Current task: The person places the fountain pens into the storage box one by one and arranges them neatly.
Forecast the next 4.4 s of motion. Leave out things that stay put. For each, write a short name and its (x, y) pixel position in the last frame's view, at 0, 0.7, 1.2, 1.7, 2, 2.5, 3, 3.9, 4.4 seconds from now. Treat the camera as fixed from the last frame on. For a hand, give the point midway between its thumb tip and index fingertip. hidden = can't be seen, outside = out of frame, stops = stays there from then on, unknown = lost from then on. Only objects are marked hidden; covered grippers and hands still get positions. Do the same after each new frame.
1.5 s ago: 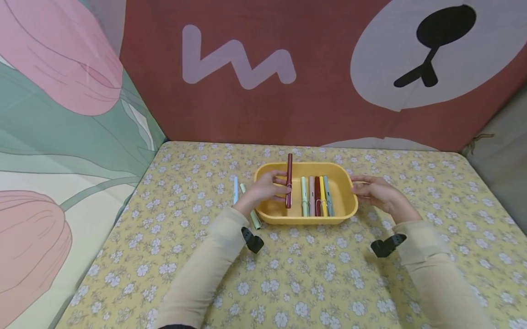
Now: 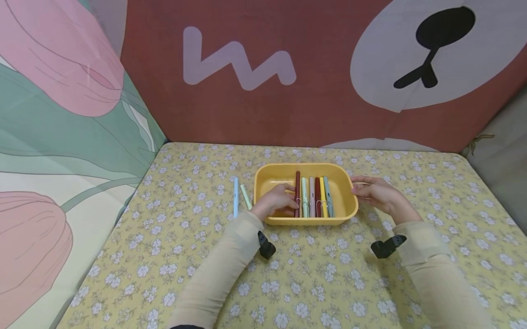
left hand: (300, 198) (303, 200) (303, 200) (303, 201) (302, 199) (298, 194) (290, 181) (258, 166) (244, 176)

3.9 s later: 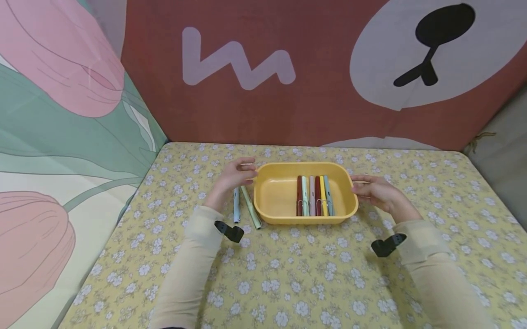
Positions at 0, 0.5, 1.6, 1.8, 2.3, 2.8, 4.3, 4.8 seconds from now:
light blue fountain pen: (236, 199) (236, 199) (236, 199) (236, 199) (237, 199) (236, 200) (242, 180) (253, 172)
left hand: (258, 166) (244, 175) (236, 188) (237, 188) (239, 189) (239, 189) (242, 169) (251, 161)

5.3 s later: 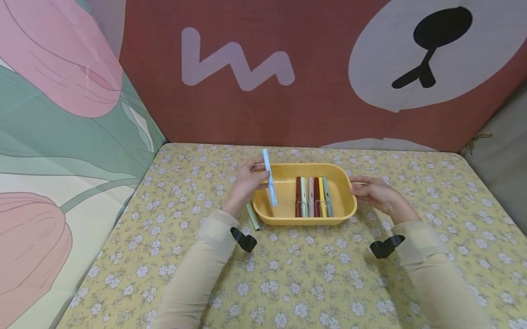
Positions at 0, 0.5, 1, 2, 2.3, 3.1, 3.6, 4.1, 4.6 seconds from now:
light blue fountain pen: (269, 177) (283, 185) (288, 193) (291, 196) (292, 197) stops
left hand: (270, 165) (285, 174) (291, 183) (294, 189) (295, 192) (295, 194) (295, 194) (294, 191) (281, 174)

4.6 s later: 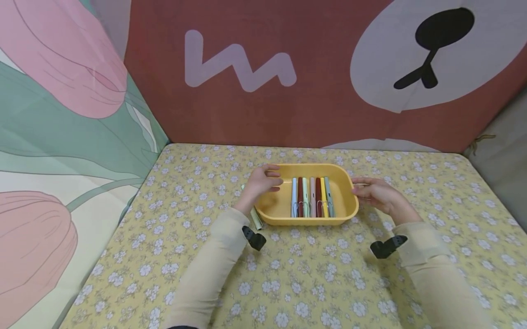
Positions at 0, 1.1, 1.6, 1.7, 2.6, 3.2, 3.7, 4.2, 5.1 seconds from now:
light green fountain pen: (254, 215) (254, 215) (254, 215) (254, 215) (250, 206) (248, 206) (246, 203) (243, 196) (247, 179)
left hand: (283, 174) (243, 181) (245, 187) (245, 187) (249, 188) (249, 188) (247, 184) (243, 175) (245, 156)

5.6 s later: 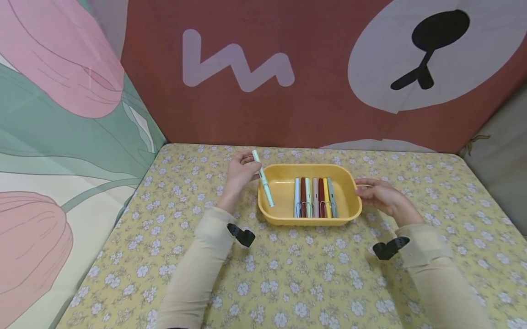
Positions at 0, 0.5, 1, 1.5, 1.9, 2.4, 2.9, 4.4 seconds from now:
light green fountain pen: (263, 178) (278, 184) (286, 189) (289, 192) (291, 192) (292, 194) stops
left hand: (260, 158) (277, 163) (286, 167) (290, 171) (292, 175) (295, 179) (294, 189) (294, 194)

